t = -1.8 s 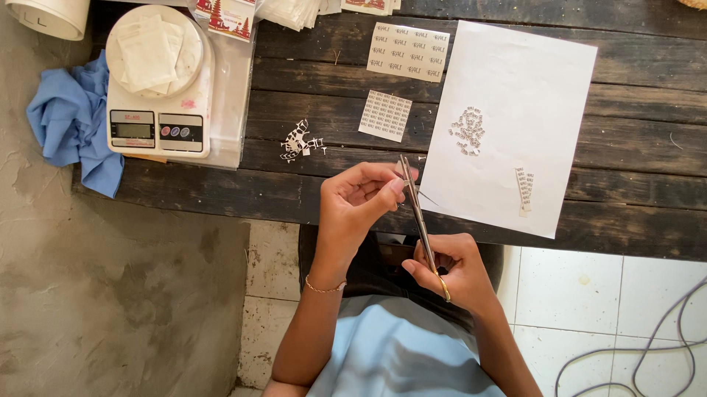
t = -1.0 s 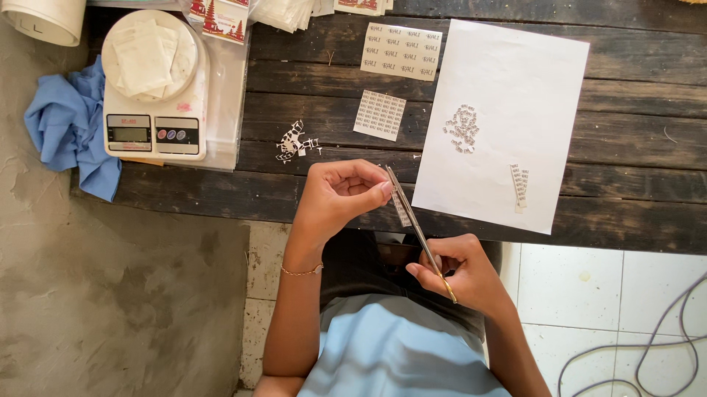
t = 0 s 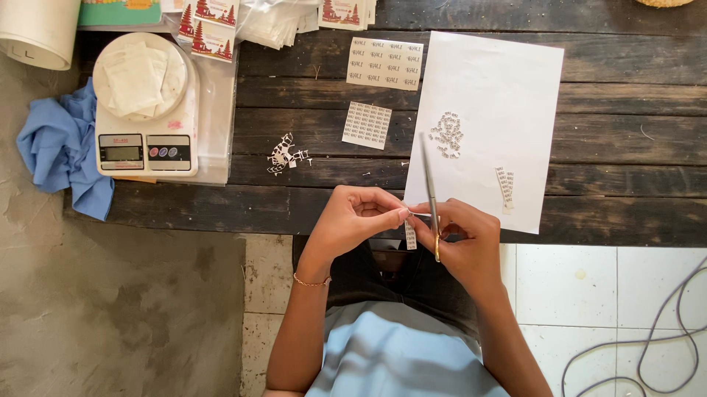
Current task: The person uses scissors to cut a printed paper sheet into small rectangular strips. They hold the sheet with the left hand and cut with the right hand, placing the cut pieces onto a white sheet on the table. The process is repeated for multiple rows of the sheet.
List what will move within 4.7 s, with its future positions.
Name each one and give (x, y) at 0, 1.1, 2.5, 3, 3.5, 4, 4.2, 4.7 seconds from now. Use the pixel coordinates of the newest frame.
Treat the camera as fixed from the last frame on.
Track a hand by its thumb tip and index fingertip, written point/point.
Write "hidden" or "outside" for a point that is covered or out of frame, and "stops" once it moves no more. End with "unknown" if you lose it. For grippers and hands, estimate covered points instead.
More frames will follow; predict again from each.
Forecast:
metal scissors with gold handles: (432, 201) (452, 110) (491, 177) (420, 238) (419, 241) (422, 241) (425, 249) (426, 259)
printed paper label strip: (410, 233) (398, 222) (419, 183) (430, 181) (428, 177) (431, 183) (435, 191) (430, 212)
tiny printed paper label: (418, 213) (453, 148) hidden hidden hidden hidden hidden hidden
left hand: (405, 216)/(405, 211) (392, 217)/(391, 205) (403, 204)/(397, 191) (403, 206)/(400, 202) (405, 210)/(400, 210) (408, 214)/(402, 212) (407, 220)/(398, 211) (401, 234)/(358, 201)
right hand: (409, 221)/(417, 212) (456, 152)/(459, 148) (427, 234)/(443, 226) (392, 302)/(403, 267) (391, 302)/(408, 270) (400, 303)/(418, 277) (409, 309)/(429, 285) (420, 321)/(444, 297)

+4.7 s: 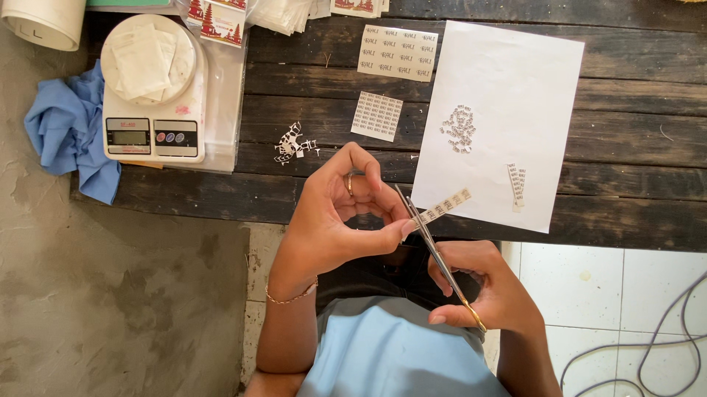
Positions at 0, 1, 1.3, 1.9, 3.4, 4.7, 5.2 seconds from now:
metal scissors with gold handles: (435, 255) (436, 239) (437, 242) (439, 244) (429, 252) (451, 211) (448, 215)
printed paper label strip: (444, 206) (461, 195) (463, 202) (459, 209) (438, 218) (477, 183) (475, 186)
left hand: (412, 228)/(370, 193) (420, 203)/(413, 213) (422, 207)/(413, 216) (419, 213)/(408, 215) (403, 225)/(392, 223) (453, 177)/(450, 177) (449, 173)/(445, 173)
right hand: (428, 317)/(452, 294) (409, 298)/(438, 278) (412, 297)/(437, 283) (418, 299)/(449, 288) (415, 308)/(445, 297) (425, 236)/(431, 255) (423, 239)/(428, 256)

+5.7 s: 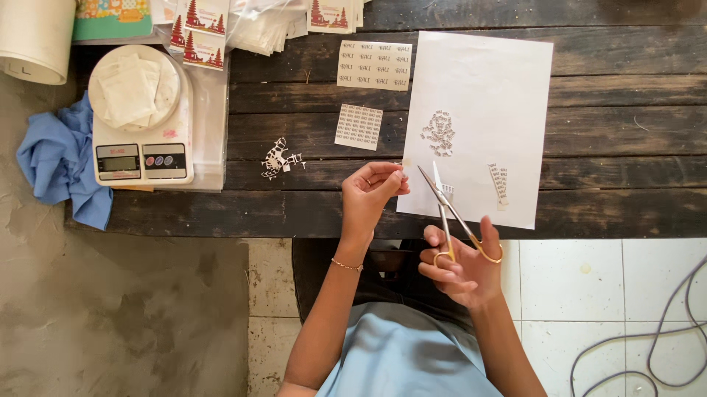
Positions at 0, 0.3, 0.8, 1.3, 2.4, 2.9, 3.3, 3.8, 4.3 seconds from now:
metal scissors with gold handles: (452, 213) (458, 209) (433, 227) (411, 240) (415, 241) (415, 237) (418, 235) (421, 238) (420, 241)
tiny printed paper label: (401, 171) (404, 174) (398, 179) (394, 188) (401, 195) (406, 199) stops
small square paper scrap: (407, 162) (413, 167) (407, 172) (406, 177) (408, 176) (401, 181) (403, 183) (406, 185) (410, 185)
left hand: (400, 174)/(399, 170) (399, 173)/(402, 167) (392, 184)/(391, 177) (388, 195)/(386, 188) (394, 198)/(394, 196) (398, 204)/(400, 206) (401, 205)/(403, 205) (403, 206)/(403, 206) (400, 204)/(395, 200)
right hand: (491, 217)/(437, 240) (510, 218)/(456, 230) (406, 272)/(421, 255) (377, 278)/(410, 268) (384, 281)/(416, 272) (386, 289)/(414, 276) (388, 284)/(415, 277) (397, 275)/(419, 280) (398, 276)/(423, 284)

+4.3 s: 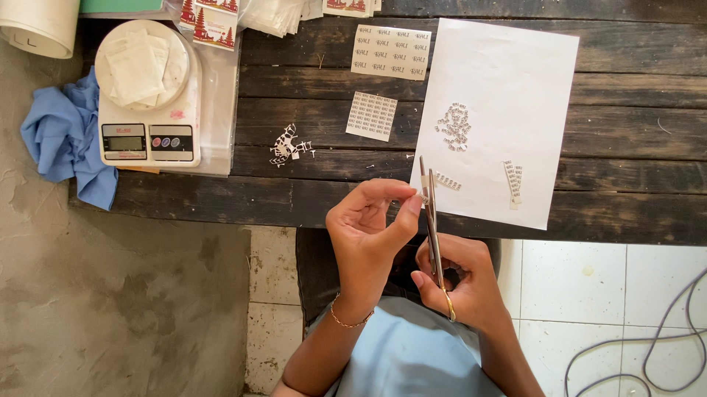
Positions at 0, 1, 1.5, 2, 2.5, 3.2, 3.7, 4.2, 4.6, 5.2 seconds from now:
metal scissors with gold handles: (433, 237) (431, 240) (431, 236) (429, 238) (428, 241) (429, 246) (427, 235) (425, 236) (450, 205) (532, 161)
tiny printed paper label: (423, 198) (418, 201) (421, 198) (413, 198) (409, 204) (403, 208) (406, 199) (399, 198) (395, 194) (443, 126)
small square paper scrap: (429, 180) (434, 185) (435, 181) (431, 186) (430, 196) (424, 201) (426, 191) (426, 196) stops
left hand: (416, 199)/(412, 194) (410, 201)/(375, 195) (412, 198)/(411, 205) (407, 196)/(404, 207) (405, 201)/(398, 214) (402, 205)/(393, 216) (401, 197)/(396, 207) (394, 196)/(392, 205) (393, 196)/(392, 194) (441, 142)/(437, 140)
right hand: (409, 272)/(434, 281) (417, 276)/(444, 287) (415, 270)/(440, 282) (417, 272)/(445, 285) (416, 277)/(449, 285) (424, 283)/(453, 290) (421, 273)/(451, 281) (422, 272)/(452, 281) (422, 244)/(434, 255) (490, 179)/(486, 197)

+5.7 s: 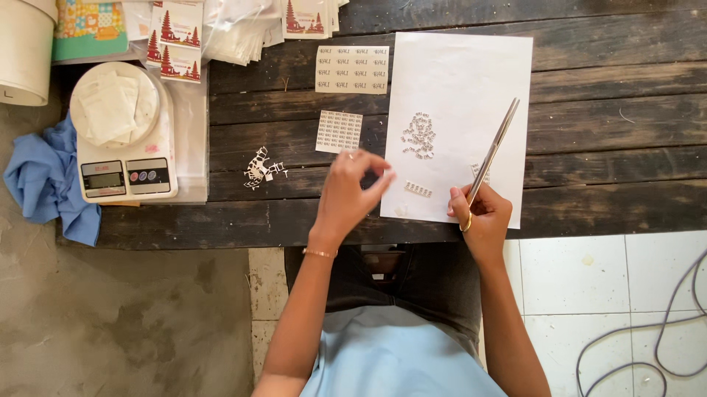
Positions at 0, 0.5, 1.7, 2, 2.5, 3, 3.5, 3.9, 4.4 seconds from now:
metal scissors with gold handles: (487, 163) (486, 162) (486, 164) (486, 164) (479, 180) (403, 237) (407, 245) stops
printed paper label strip: (419, 189) (419, 189) (419, 191) (418, 189) (397, 166) (393, 175) (407, 194) stops
small square paper scrap: (402, 208) (386, 210) hidden hidden hidden hidden hidden hidden hidden
left hand: (390, 177)/(388, 171) (396, 216)/(390, 213) (410, 191)/(406, 180) (408, 193)/(402, 188) (387, 182)/(382, 170) (378, 195)/(375, 184) (386, 217)/(366, 199) (383, 219)/(364, 205) (383, 221)/(359, 212)
right hand: (449, 186)/(452, 204) (449, 186)/(450, 204) (448, 187)/(450, 203) (449, 188)/(450, 203) (426, 207)/(437, 212) (372, 288)/(390, 265) (377, 306)/(397, 280) (377, 309)/(397, 283) (383, 301)/(404, 287)

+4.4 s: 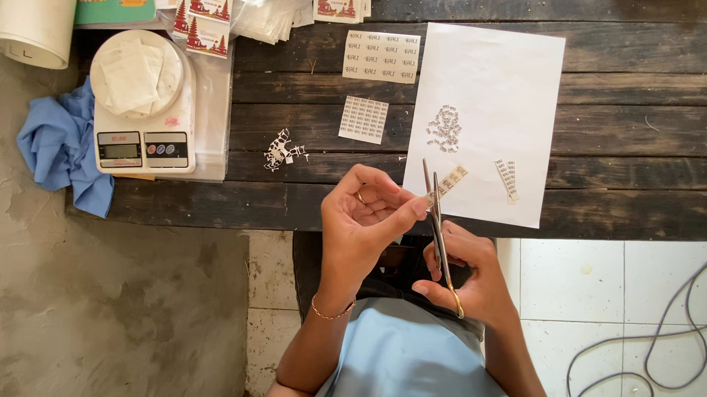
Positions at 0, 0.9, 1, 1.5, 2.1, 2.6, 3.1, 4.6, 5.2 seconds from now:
metal scissors with gold handles: (439, 237) (435, 251) (437, 247) (437, 242) (450, 222) (447, 221) (438, 232) (435, 248) (434, 249)
printed paper label strip: (449, 182) (433, 207) (436, 202) (443, 199) (463, 184) (454, 181) stops
tiny printed paper label: hidden hidden hidden hidden hidden (442, 182) (426, 195) (423, 214) (419, 216)
left hand: (422, 204)/(396, 194) (408, 215)/(359, 198) (406, 211)/(360, 195) (412, 209)/(367, 195) (443, 188)/(423, 173) (442, 186)/(439, 171) (422, 198)/(417, 187) (421, 218)/(410, 212) (419, 221)/(407, 214)
right hand: (411, 286)/(430, 275) (419, 296)/(454, 294) (418, 291)/(457, 290) (417, 286)/(454, 287) (429, 251)/(443, 272) (426, 243)/(437, 267) (407, 281)/(421, 257) (410, 301)/(439, 288) (410, 300)/(444, 294)

